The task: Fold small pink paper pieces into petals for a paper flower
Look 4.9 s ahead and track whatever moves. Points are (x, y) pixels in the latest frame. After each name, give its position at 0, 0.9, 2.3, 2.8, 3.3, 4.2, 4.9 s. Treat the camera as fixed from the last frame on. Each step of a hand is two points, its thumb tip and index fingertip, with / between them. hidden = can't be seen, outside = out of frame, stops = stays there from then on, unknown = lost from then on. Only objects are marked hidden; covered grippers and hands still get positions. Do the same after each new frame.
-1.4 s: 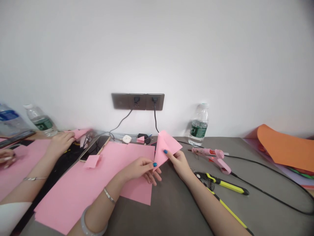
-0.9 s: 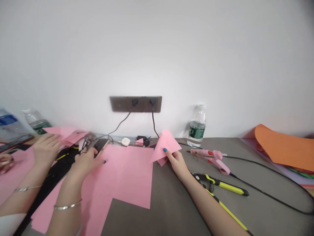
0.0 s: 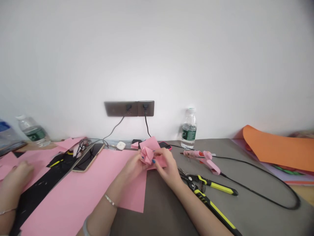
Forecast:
small creased pink paper petal: (147, 155) (152, 155) (127, 146) (146, 163) (150, 161) (148, 157) (149, 150)
left hand: (148, 155)/(151, 152) (155, 161)/(159, 155) (126, 145)/(125, 144) (146, 156)/(145, 152) (147, 155)/(147, 154) (145, 153)/(146, 152) (139, 147)/(142, 151)
right hand: (157, 157)/(156, 152) (156, 160)/(152, 154) (165, 152)/(165, 144) (152, 158)/(154, 161) (157, 154)/(157, 155) (157, 154)/(155, 152) (162, 149)/(160, 153)

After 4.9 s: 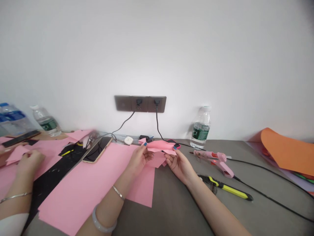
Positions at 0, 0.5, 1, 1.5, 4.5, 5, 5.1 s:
small creased pink paper petal: (161, 147) (160, 145) (160, 147) (155, 149) (153, 150) (155, 148) (156, 149)
left hand: (148, 144)/(150, 148) (151, 150)/(147, 144) (152, 151)/(149, 145) (150, 154)/(156, 152) (152, 155)/(156, 155) (151, 153)/(154, 150) (151, 154)/(155, 151)
right hand: (171, 147)/(169, 150) (171, 147)/(167, 149) (169, 148)/(166, 150) (169, 147)/(165, 152) (163, 205)/(158, 202) (167, 152)/(166, 144) (166, 154)/(164, 150)

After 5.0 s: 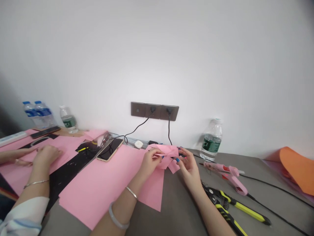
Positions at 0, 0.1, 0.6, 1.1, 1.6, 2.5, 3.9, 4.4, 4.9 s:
small creased pink paper petal: (166, 153) (167, 154) (170, 157) (171, 157) (171, 158) (168, 161) (167, 161) (168, 165) (169, 166)
left hand: (161, 158)/(164, 155) (161, 159)/(165, 156) (160, 160)/(165, 159) (168, 161)/(167, 152) (171, 158)/(170, 158) (169, 157)/(165, 161) (164, 154)/(164, 159) (169, 156)/(166, 162) (170, 164)/(166, 166)
right hand: (178, 159)/(177, 151) (177, 160)/(175, 157) (177, 161)/(173, 159) (173, 159)/(175, 155) (172, 159)/(171, 161) (172, 159)/(173, 157) (171, 160)/(171, 171) (171, 159)/(173, 168) (171, 160)/(173, 166)

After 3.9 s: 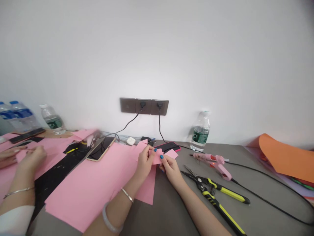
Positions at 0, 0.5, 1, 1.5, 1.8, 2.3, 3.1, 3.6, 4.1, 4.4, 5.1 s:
small creased pink paper petal: (158, 157) (159, 160) (160, 161) (158, 162) (157, 162) (159, 159) (157, 165) (159, 165) (150, 154) (158, 166) (162, 164)
left hand: (155, 149)/(155, 154) (159, 152)/(157, 158) (161, 159)/(157, 161) (160, 154)/(156, 159) (157, 153)/(154, 160) (157, 152)/(154, 158) (157, 153)/(155, 163) (159, 154)/(156, 162) (146, 145)/(144, 152) (158, 154)/(154, 162) (161, 156)/(152, 163)
right hand: (161, 155)/(162, 165) (161, 154)/(164, 163) (162, 155)/(164, 160) (160, 156)/(162, 163) (159, 157)/(162, 162) (155, 162)/(160, 165) (157, 160)/(159, 167) (159, 157)/(162, 165) (163, 156)/(166, 166) (160, 157)/(163, 165) (163, 155)/(165, 163)

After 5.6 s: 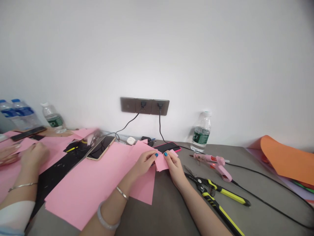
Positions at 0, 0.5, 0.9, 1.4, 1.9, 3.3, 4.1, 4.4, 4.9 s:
small creased pink paper petal: (162, 162) (159, 159) (160, 156) (158, 154) (158, 154) (161, 156) (159, 153) (161, 152) (163, 152)
left hand: (158, 153)/(152, 161) (155, 151)/(153, 157) (159, 155)/(155, 158) (159, 156)/(157, 152) (157, 150)/(158, 154) (157, 153)/(157, 153) (155, 149)/(155, 149) (152, 147)/(154, 149) (151, 153)/(156, 141)
right hand: (165, 153)/(165, 161) (163, 153)/(164, 162) (165, 153)/(166, 154) (158, 158)/(157, 156) (159, 158)/(157, 157) (165, 153)/(167, 155) (166, 152)/(164, 152) (168, 151)/(167, 153) (170, 150)/(168, 153)

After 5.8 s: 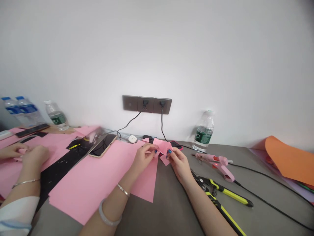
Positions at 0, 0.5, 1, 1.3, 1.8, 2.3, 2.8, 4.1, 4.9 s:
left hand: (156, 149)/(159, 150) (157, 152)/(158, 148) (161, 154)/(160, 151) (161, 155)/(163, 153) (162, 153)/(162, 151) (157, 148)/(156, 149) (156, 149)/(156, 147) (161, 153)/(161, 150) (162, 154)/(162, 152)
right hand: (169, 151)/(168, 150) (167, 152)/(166, 152) (163, 153)/(163, 154) (162, 154)/(163, 156) (161, 154)/(162, 156) (169, 150)/(168, 150) (173, 148)/(173, 149) (163, 154)/(162, 156) (165, 151)/(165, 154)

